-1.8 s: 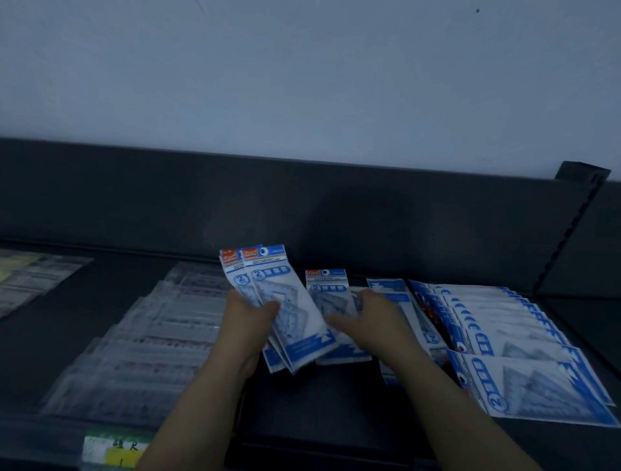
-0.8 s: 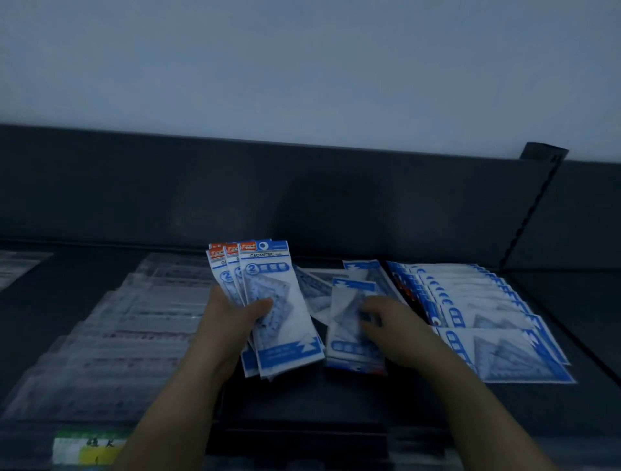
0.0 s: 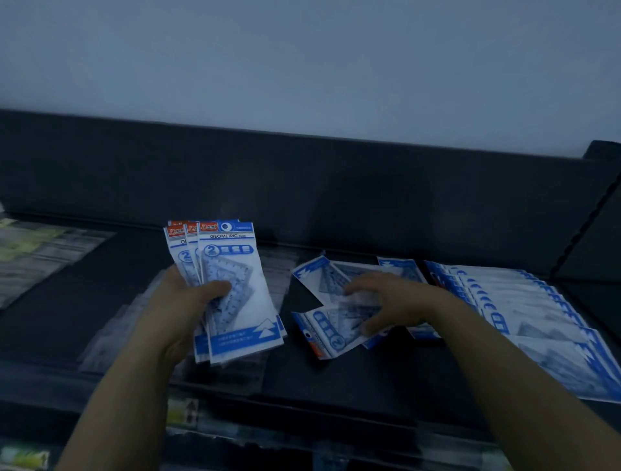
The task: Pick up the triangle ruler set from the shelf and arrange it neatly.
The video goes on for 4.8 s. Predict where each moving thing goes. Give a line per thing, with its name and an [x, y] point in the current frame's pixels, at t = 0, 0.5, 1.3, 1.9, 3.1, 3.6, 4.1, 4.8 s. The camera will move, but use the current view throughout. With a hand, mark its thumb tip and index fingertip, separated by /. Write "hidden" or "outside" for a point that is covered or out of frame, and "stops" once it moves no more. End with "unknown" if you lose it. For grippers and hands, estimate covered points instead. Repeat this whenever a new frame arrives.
bunch of triangle ruler packets: [223, 291] [253, 291] [261, 294] [295, 284] [268, 286] [261, 295] [284, 291] [273, 290]
blue-white triangle ruler packet: [237, 288] [267, 287] hidden hidden hidden hidden hidden hidden
blue-white triangle ruler packet: [345, 324] [337, 264] [279, 293] [308, 273] hidden hidden hidden hidden
blue-white triangle ruler packet: [332, 288] [332, 288] [365, 268] [355, 267] [290, 279] [277, 287] hidden hidden
blue-white triangle ruler packet: [409, 291] [409, 291] [409, 291] [409, 291] [367, 303] [384, 270] [315, 285] [300, 286]
blue-white triangle ruler packet: [361, 273] [361, 273] [361, 273] [361, 273] [361, 273] [361, 273] [357, 285] [381, 268]
left hand: [229, 286]/[228, 266] [262, 278]/[256, 264] [260, 283]/[258, 268] [310, 272]/[280, 259] [280, 273]/[269, 260] [268, 282]/[254, 267] [291, 285]/[272, 267] [277, 281]/[264, 264]
right hand: [359, 331]/[342, 286] [347, 259]/[347, 270] [370, 273]/[363, 267] [376, 265]/[398, 259] [382, 314]/[365, 275] [372, 253]/[380, 260] [354, 277]/[374, 264] [381, 260]/[372, 263]

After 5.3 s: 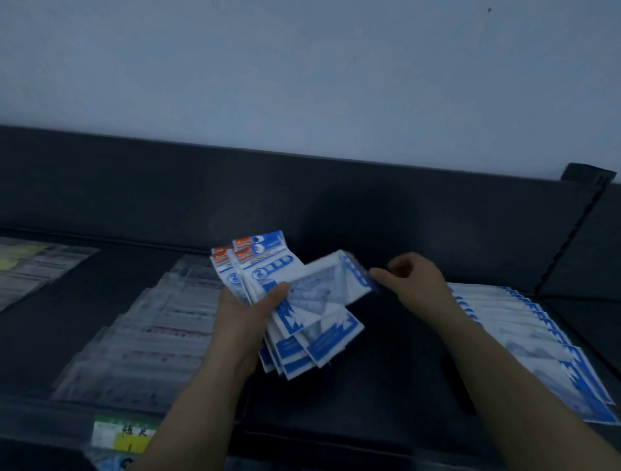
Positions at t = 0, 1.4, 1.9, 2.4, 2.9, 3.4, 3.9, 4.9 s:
bunch of triangle ruler packets: [277, 309] [355, 315] [355, 320] [443, 337] [545, 387] [520, 355] [540, 404] [516, 411]
overlapping row of triangle ruler packets: [526, 345] [526, 345] [526, 345] [526, 345] [526, 345] [520, 314] [539, 333] [507, 322]
left hand: [287, 288]/[270, 277] [340, 305]/[283, 237] [332, 329]/[309, 278] [408, 337]/[376, 273] [523, 398]/[485, 354] [503, 362]/[451, 301] [527, 393]/[480, 338] [460, 291]/[441, 271]
right hand: [366, 269]/[385, 268] [374, 330]/[358, 296] [374, 343]/[382, 311] [477, 367]/[477, 325] [579, 414]/[557, 332] [550, 378]/[536, 293] [581, 412]/[537, 340] [546, 311]/[548, 316]

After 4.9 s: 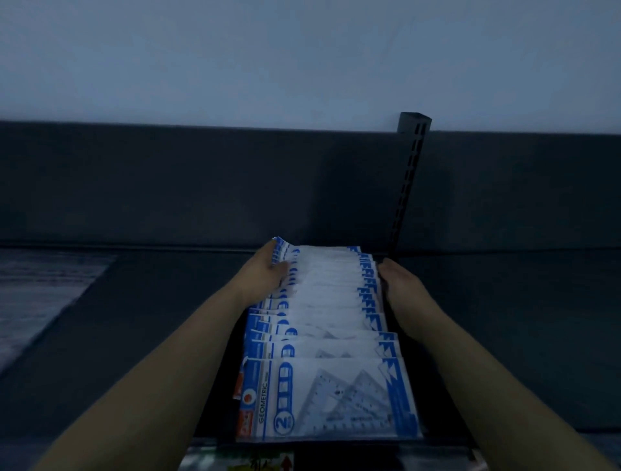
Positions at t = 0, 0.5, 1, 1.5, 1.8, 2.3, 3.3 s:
overlapping row of triangle ruler packets: [325, 286] [318, 285] [322, 296] [325, 296] [324, 293] [322, 283] [321, 299]
left hand: [289, 260]/[282, 239] [305, 293]/[302, 264] [278, 318]/[289, 301] [279, 309]/[286, 300] [275, 295]/[285, 290] [284, 243]/[282, 247] [285, 331]/[275, 302]
right hand: [369, 270]/[365, 276] [335, 281]/[345, 251] [376, 307]/[368, 290] [385, 303]/[380, 319] [374, 294]/[360, 295] [380, 259]/[373, 266] [367, 318]/[364, 310]

